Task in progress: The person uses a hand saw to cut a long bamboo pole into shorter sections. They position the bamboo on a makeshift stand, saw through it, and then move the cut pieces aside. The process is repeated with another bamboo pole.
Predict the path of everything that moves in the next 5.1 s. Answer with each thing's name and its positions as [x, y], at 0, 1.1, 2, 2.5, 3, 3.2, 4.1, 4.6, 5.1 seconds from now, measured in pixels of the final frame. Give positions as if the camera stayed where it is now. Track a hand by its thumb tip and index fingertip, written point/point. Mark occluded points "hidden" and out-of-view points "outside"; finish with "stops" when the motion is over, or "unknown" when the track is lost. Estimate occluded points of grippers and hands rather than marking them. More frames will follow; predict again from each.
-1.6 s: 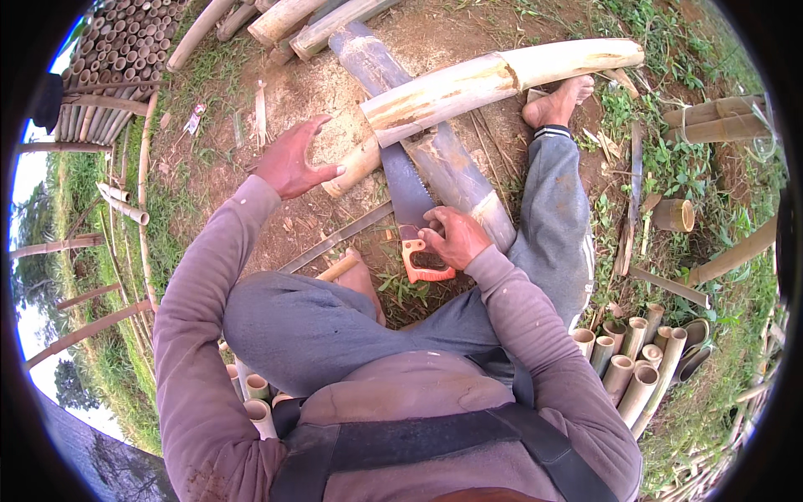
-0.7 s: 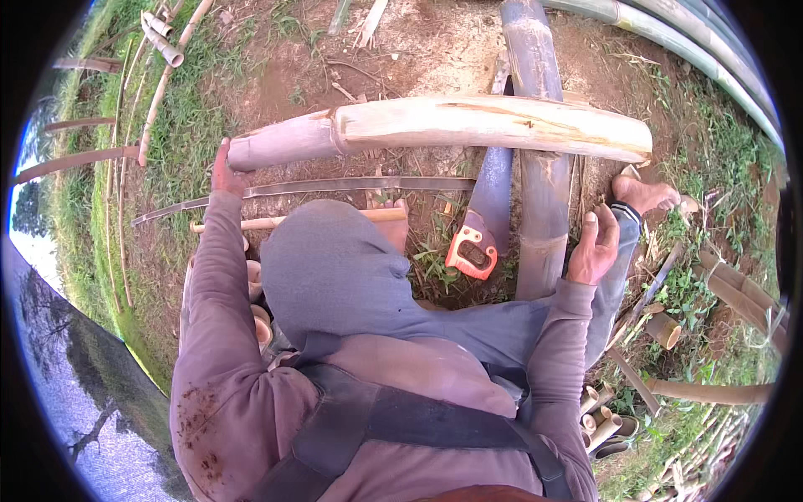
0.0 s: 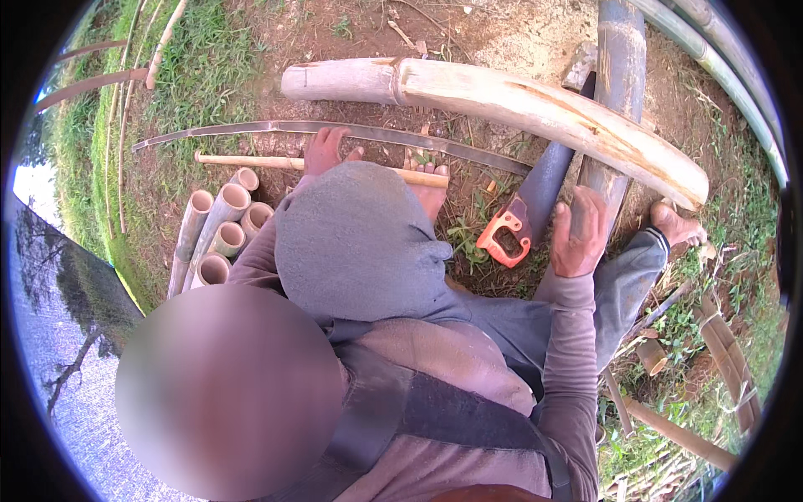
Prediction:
thick pale bamboo pole: [502, 98] [502, 98] [538, 101] [535, 78] [539, 82] [545, 76] [537, 72] [555, 82] [542, 78]
thin bamboo measuring slat: [307, 164] [416, 142] [565, 136] [536, 105] [529, 47] outside [492, 6] [498, 7] [496, 22]
left hand: [353, 150]/[342, 137] [458, 168]/[483, 139] [500, 133]/[522, 113] [487, 114]/[509, 96] [482, 71]/[506, 42] [478, 45]/[494, 9] [455, 56]/[473, 18] stops
right hand: [565, 208]/[578, 190] [597, 224]/[608, 193] [639, 250]/[656, 252] [634, 214]/[643, 209] [689, 146]/[671, 158] [687, 164]/[677, 155] [670, 180]/[665, 174] [688, 213]/[690, 209] [656, 205]/[680, 207]

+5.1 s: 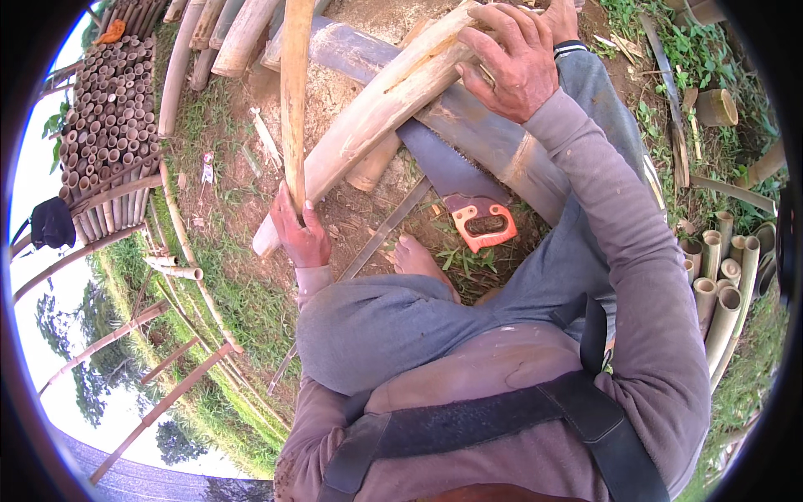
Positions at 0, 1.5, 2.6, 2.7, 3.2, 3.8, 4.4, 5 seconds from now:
thick pale bamboo pole: [358, 128] [360, 161] [387, 113] [389, 109] [379, 113] [378, 122] [382, 126] [372, 135]
thin bamboo measuring slat: [295, 157] [260, 225] [348, 137] [352, 132] [345, 130] [345, 127] [352, 123] [338, 136]
hand saw with orange handle: [454, 179] [454, 179] [459, 208] [494, 230] [572, 97] [562, 117] [568, 134] [532, 81]
left hand: [305, 203]/[282, 184] [346, 173]/[333, 149] [326, 169]/[320, 147] [327, 168]/[321, 144] [323, 166]/[319, 143] [326, 169]/[321, 145] stops
right hand: [468, 68]/[468, 38] [490, 59]/[460, 25] [501, 286]/[499, 267] [552, 306]/[552, 288] [597, 209]/[610, 199] [596, 218]/[605, 207] [597, 232]/[605, 221] [571, 176]/[573, 165]

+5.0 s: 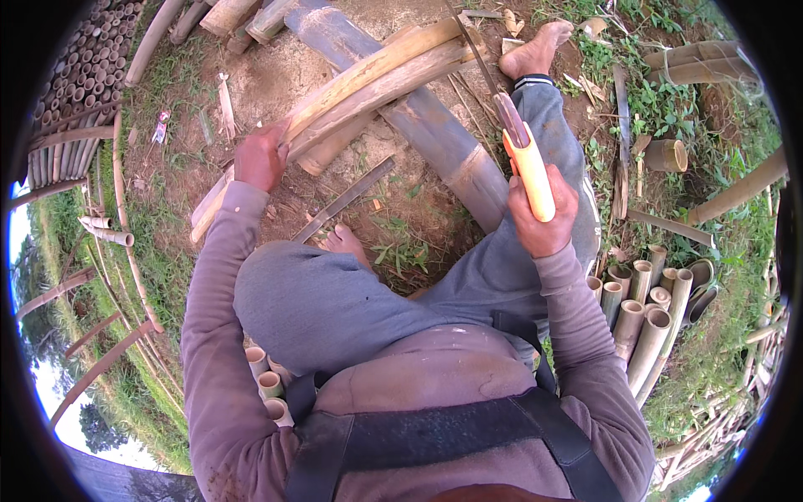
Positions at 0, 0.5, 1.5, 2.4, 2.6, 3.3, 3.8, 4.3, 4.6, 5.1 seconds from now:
thick pale bamboo pole: [333, 120] [321, 112] [318, 136] [336, 111] [338, 113] [335, 118] stops
thin bamboo measuring slat: [307, 110] [308, 165] [224, 297] stops
hand saw with orange handle: [498, 98] [514, 121] [475, 99] [485, 72] [497, 83] [504, 108] [492, 100] [451, 52] [506, 133] [520, 154]
left hand: [285, 146]/[288, 118] [280, 195]/[279, 168] [293, 192]/[273, 152] [358, 135]/[325, 88] [362, 133]/[327, 90] stops
right hand: [516, 185]/[520, 176] [530, 204]/[534, 199] [533, 165]/[542, 124] [531, 148]/[551, 103] [544, 162]/[560, 120] [548, 186]/[565, 145] [543, 176]/[559, 137] [506, 112]/[515, 76] [554, 215]/[567, 172] [564, 238]/[577, 196]

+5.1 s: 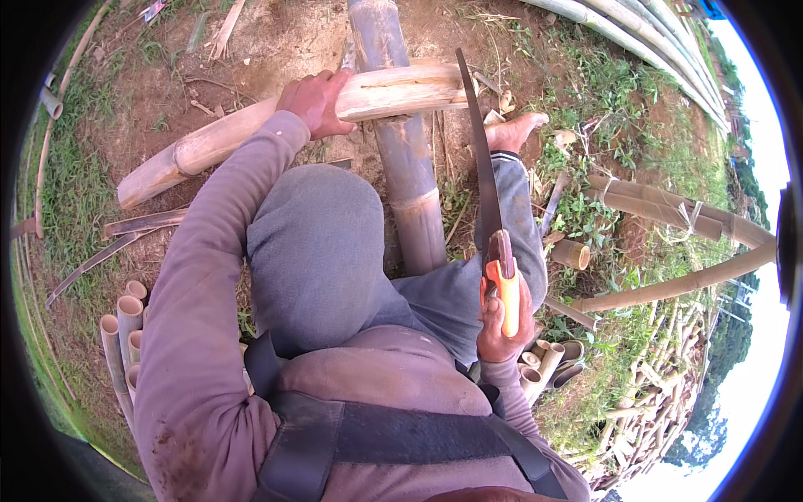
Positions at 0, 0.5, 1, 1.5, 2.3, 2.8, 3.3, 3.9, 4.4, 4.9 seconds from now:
hand saw with orange handle: [491, 213] [488, 191] [487, 142] [483, 103] [478, 83] [504, 200] [489, 148] [492, 162] [482, 98] [477, 75]
left hand: [349, 128]/[345, 73] [348, 128]/[345, 73] [349, 120]/[345, 67] [348, 128]/[345, 73] [359, 126]/[353, 68] [360, 126]/[354, 72] [356, 123]/[352, 70] [356, 121]/[352, 68] stops
right hand: [495, 286]/[515, 260] [493, 268]/[516, 242] [492, 204]/[508, 182] [489, 156]/[508, 135] [481, 150]/[499, 132] [507, 281]/[516, 274] [495, 221]/[504, 216] [499, 233]/[507, 226] [490, 158]/[497, 157] [482, 124]/[489, 127]

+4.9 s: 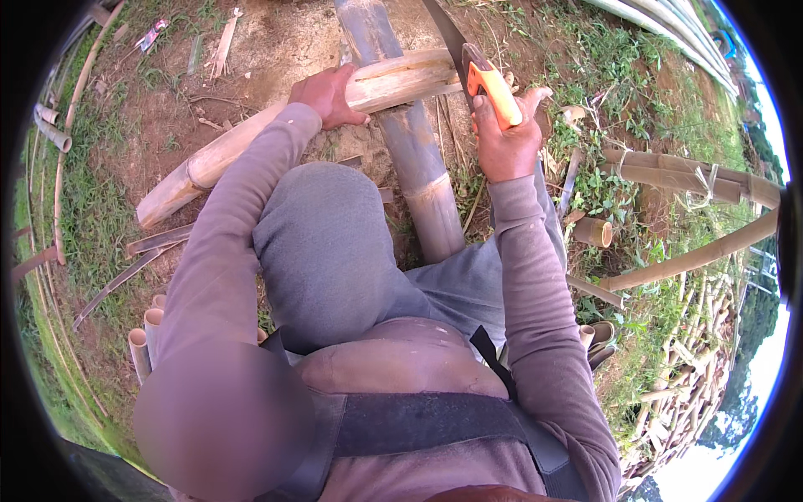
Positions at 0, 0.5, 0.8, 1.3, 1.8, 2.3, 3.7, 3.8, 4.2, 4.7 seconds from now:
hand saw with orange handle: [464, 56] [470, 66] [497, 181] [489, 144] [470, 73] [471, 80] [503, 202] [483, 135] [497, 193] [483, 140]
right hand: [477, 104]/[485, 107] [480, 117]/[487, 114] [507, 265]/[513, 254] [498, 216]/[505, 214] [480, 129]/[486, 128] [483, 145]/[492, 142] [516, 291]/[539, 253] [499, 198]/[524, 171] [509, 275]/[534, 244] [496, 213]/[522, 184]

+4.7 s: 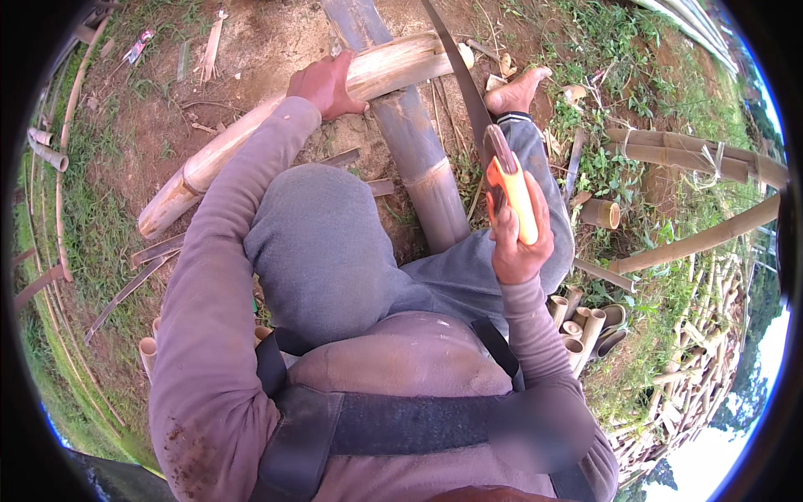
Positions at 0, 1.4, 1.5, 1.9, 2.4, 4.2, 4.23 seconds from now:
hand saw with orange handle: [486, 128] [467, 63] [482, 109] [465, 53] [482, 113] [462, 50] [461, 49]
right hand: [502, 203]/[528, 173] [486, 128]/[503, 102] [501, 179]/[522, 149] [482, 107]/[502, 81] [499, 178]/[521, 152] [492, 123]/[507, 100] [490, 122]/[505, 99]

